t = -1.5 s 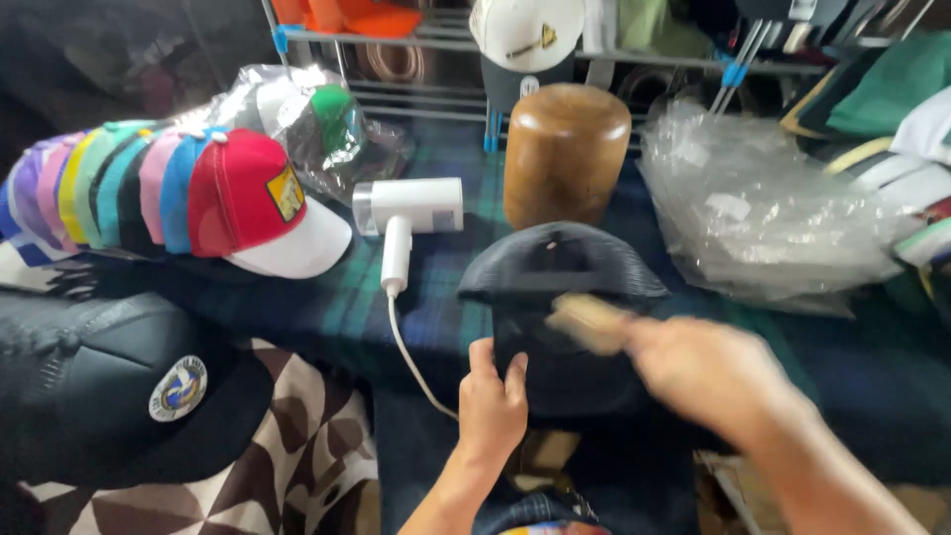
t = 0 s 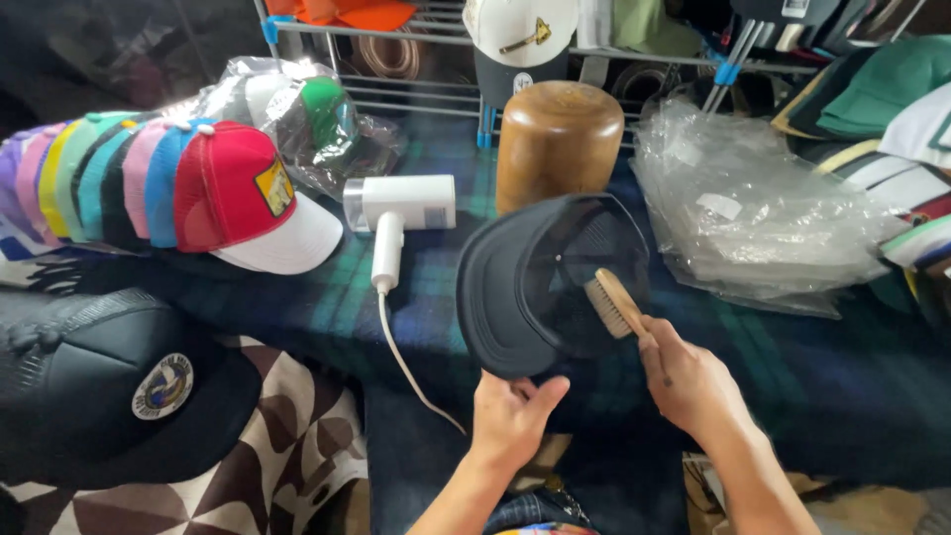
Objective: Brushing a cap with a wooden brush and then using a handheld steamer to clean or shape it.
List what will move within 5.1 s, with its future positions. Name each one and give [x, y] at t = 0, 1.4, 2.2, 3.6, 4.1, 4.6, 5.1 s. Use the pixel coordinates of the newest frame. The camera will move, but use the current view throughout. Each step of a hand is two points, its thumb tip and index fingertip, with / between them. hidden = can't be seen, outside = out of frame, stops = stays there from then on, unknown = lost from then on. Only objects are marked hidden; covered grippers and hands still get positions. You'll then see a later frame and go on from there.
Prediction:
black mesh trucker cap: [553, 285] [553, 298] [536, 309] [540, 300] [528, 297] [541, 299] [532, 304]
wooden brush: [621, 309] [553, 354] [622, 318] [593, 302] [577, 337] [569, 322] [618, 309]
left hand: [560, 379]/[530, 350] [490, 342]/[480, 320] [472, 340]/[467, 352] [482, 349]/[470, 323] [469, 347]/[457, 328] [486, 347]/[472, 327] [473, 323]/[464, 319]
right hand: [646, 341]/[645, 325] [587, 403]/[566, 362] [651, 372]/[636, 325] [624, 355]/[614, 325] [643, 403]/[601, 365] [616, 397]/[585, 359] [649, 356]/[644, 340]

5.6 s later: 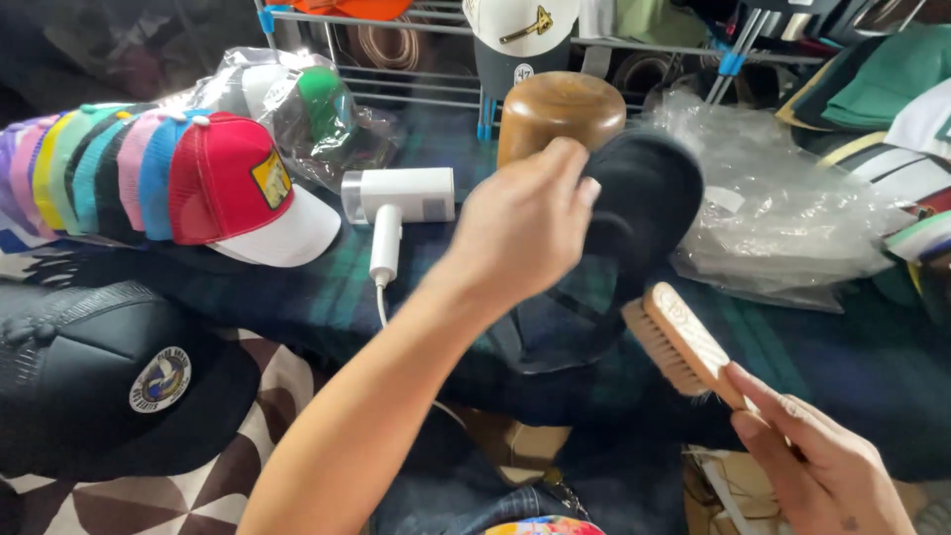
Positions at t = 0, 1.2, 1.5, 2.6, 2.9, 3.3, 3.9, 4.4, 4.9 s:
black mesh trucker cap: [609, 253] [595, 249] [587, 246] [595, 244] [606, 269] [598, 268] [600, 263] [602, 251] [602, 251]
wooden brush: [691, 351] [553, 318] [552, 327] [574, 317] [555, 373] [601, 323] [568, 378] [585, 315] [557, 338]
left hand: [591, 183]/[570, 193] [564, 208]/[573, 188] [551, 192]/[554, 175] [566, 211]/[576, 191] [586, 225]/[601, 201] [578, 236]/[588, 205] [581, 228]/[591, 197] [578, 215]/[594, 184] [580, 219]/[589, 190]
right hand: [738, 425]/[725, 365] [573, 344]/[561, 328] [591, 359]/[579, 354] [616, 354]/[599, 334] [601, 398]/[576, 367] [636, 369]/[633, 359] [625, 422]/[607, 409] [603, 345]/[596, 332] [609, 367]/[590, 353]

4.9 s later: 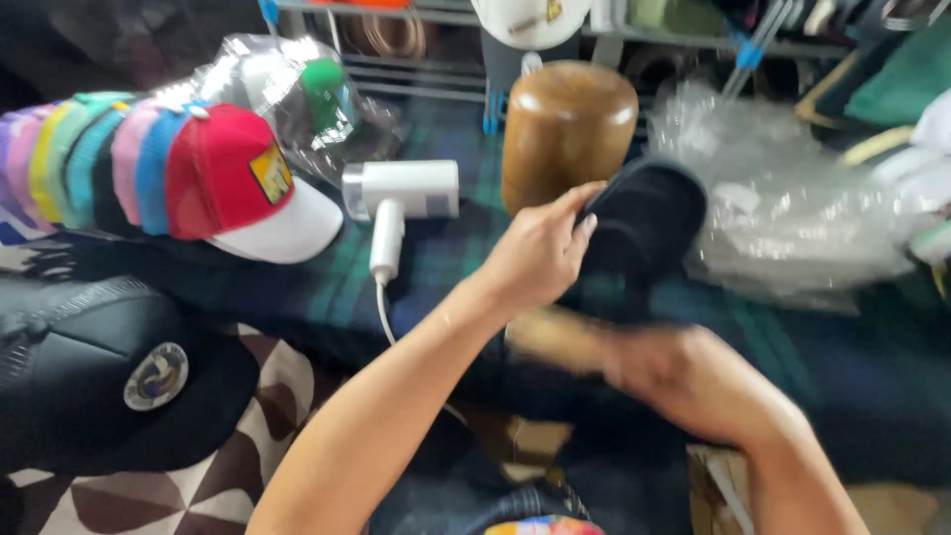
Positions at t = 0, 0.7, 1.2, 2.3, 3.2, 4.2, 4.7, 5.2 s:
black mesh trucker cap: [617, 253] [607, 261] [625, 251] [599, 280] [584, 254] [615, 272] [630, 266] [618, 260]
wooden brush: [568, 342] [627, 319] [572, 332] [556, 435] [551, 350] [566, 373] [635, 335] [594, 315]
left hand: [594, 219]/[604, 188] [588, 223]/[601, 187] [597, 222]/[617, 174] [588, 216]/[601, 179] [569, 190]/[571, 162] [595, 221]/[606, 179] [606, 243]/[625, 194] [599, 219]/[619, 175]
right hand: [622, 374]/[601, 357] [664, 374]/[654, 326] [600, 363]/[588, 350] [615, 466]/[585, 431] [596, 377]/[580, 354] [610, 413]/[596, 393] [679, 388]/[666, 358] [607, 343]/[605, 331]

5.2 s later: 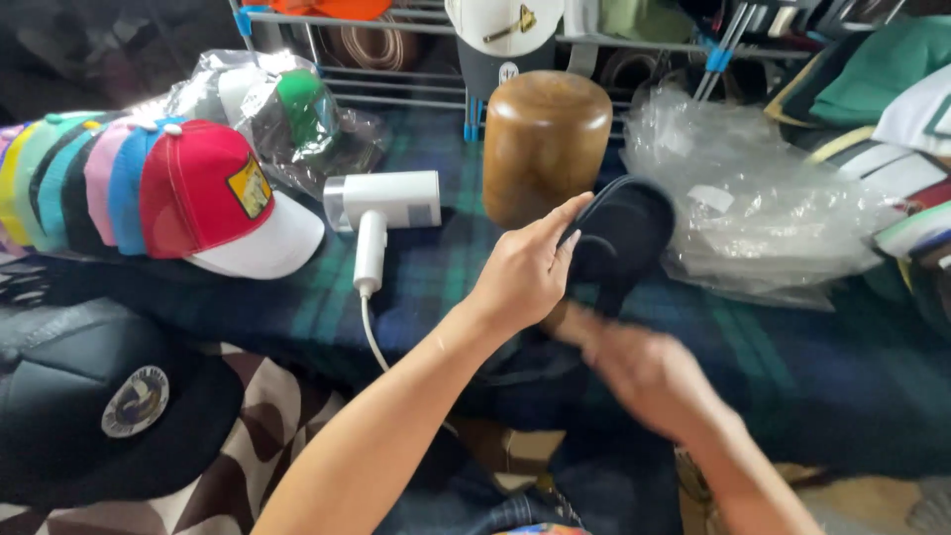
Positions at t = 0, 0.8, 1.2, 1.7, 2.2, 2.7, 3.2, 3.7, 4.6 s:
black mesh trucker cap: [597, 270] [550, 254] [544, 221] [516, 296] [546, 300] [540, 322] [540, 295] [543, 317] [546, 316]
wooden brush: [578, 325] [570, 305] [649, 316] [588, 319] [498, 323] [592, 314] [503, 314] [580, 312] [540, 308]
left hand: [578, 230]/[595, 187] [520, 194]/[515, 173] [463, 229]/[437, 209] [462, 340]/[455, 315] [504, 384]/[501, 364] [508, 385]/[503, 363] [517, 380]/[514, 357] [513, 387]/[509, 366] [516, 374]/[511, 353]
right hand: [591, 352]/[590, 340] [602, 337]/[591, 314] [683, 391]/[682, 335] [628, 368]/[617, 331] [541, 374]/[524, 338] [618, 367]/[605, 325] [544, 368]/[523, 323] [608, 349]/[595, 336] [573, 341]/[586, 363]

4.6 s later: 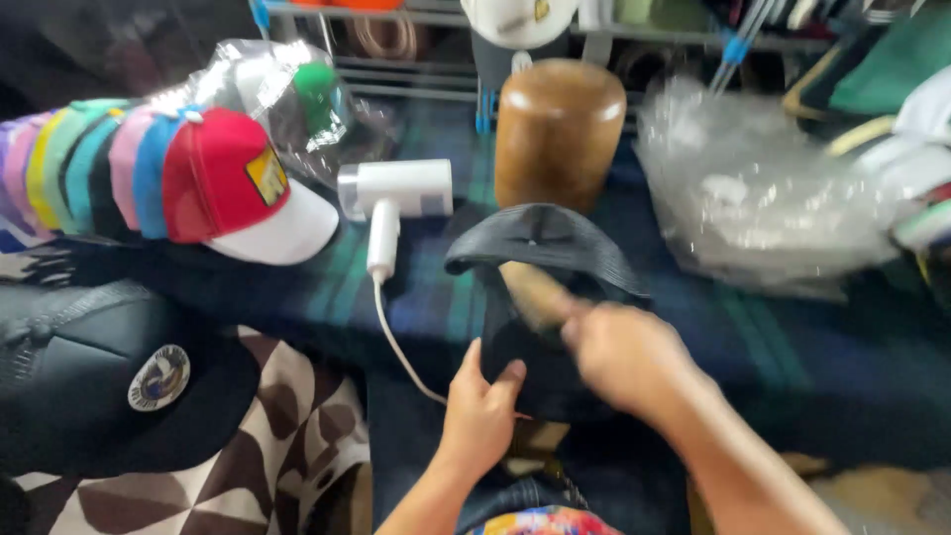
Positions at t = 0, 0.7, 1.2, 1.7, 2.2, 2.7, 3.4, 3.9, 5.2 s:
black mesh trucker cap: [547, 305] [543, 323] [559, 300] [526, 297] [535, 280] [543, 305] [537, 274] [562, 269] [571, 270]
wooden brush: [541, 297] [549, 289] [617, 274] [598, 285] [547, 325] [626, 298] [641, 287] [544, 367] [572, 229]
left hand: [518, 361]/[512, 342] [514, 380]/[512, 364] [494, 345]/[472, 328] [445, 294]/[418, 252] [490, 357]/[469, 338] [479, 362]/[468, 357] [457, 284]/[453, 302] [513, 209]/[499, 224] [524, 327]/[510, 307]
right hand: [574, 329]/[587, 351] [575, 308]/[592, 340] [635, 328]/[632, 293] [627, 322]/[616, 293] [601, 395]/[572, 376] [655, 354]/[641, 317] [676, 332]/[672, 296] [582, 394]/[561, 368] [613, 265]/[596, 271]

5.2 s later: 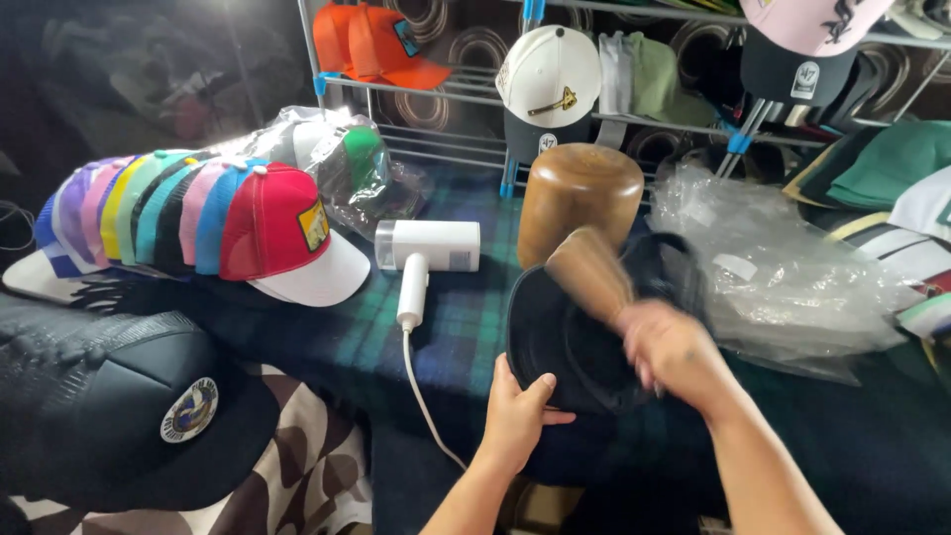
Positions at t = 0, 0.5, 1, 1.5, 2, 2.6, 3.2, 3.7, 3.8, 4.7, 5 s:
black mesh trucker cap: [597, 324] [607, 311] [590, 326] [604, 317] [590, 333] [596, 337] [569, 333] [568, 339] [579, 339] [597, 301] [658, 353]
wooden brush: [600, 285] [551, 346] [608, 271] [563, 305] [616, 279] [685, 325] [634, 416] [682, 392] [679, 396] [795, 423] hidden
left hand: [550, 375]/[536, 355] [552, 374]/[529, 351] [551, 376]/[535, 355] [550, 375]/[515, 350] [562, 408]/[549, 370] [555, 387]/[548, 363] [533, 383]/[541, 379] [532, 383]/[529, 396] [532, 384]/[533, 399] [567, 416]/[554, 363] [558, 454]/[566, 410]
right hand: [638, 322]/[621, 327] [579, 369]/[592, 387] [618, 305]/[610, 322] [590, 341]/[587, 341] [632, 315]/[628, 334] [700, 357]/[679, 366] [690, 470]/[678, 486] [694, 433]/[675, 446] [663, 483]/[666, 460] [721, 313]/[680, 268] [718, 335]/[702, 283]

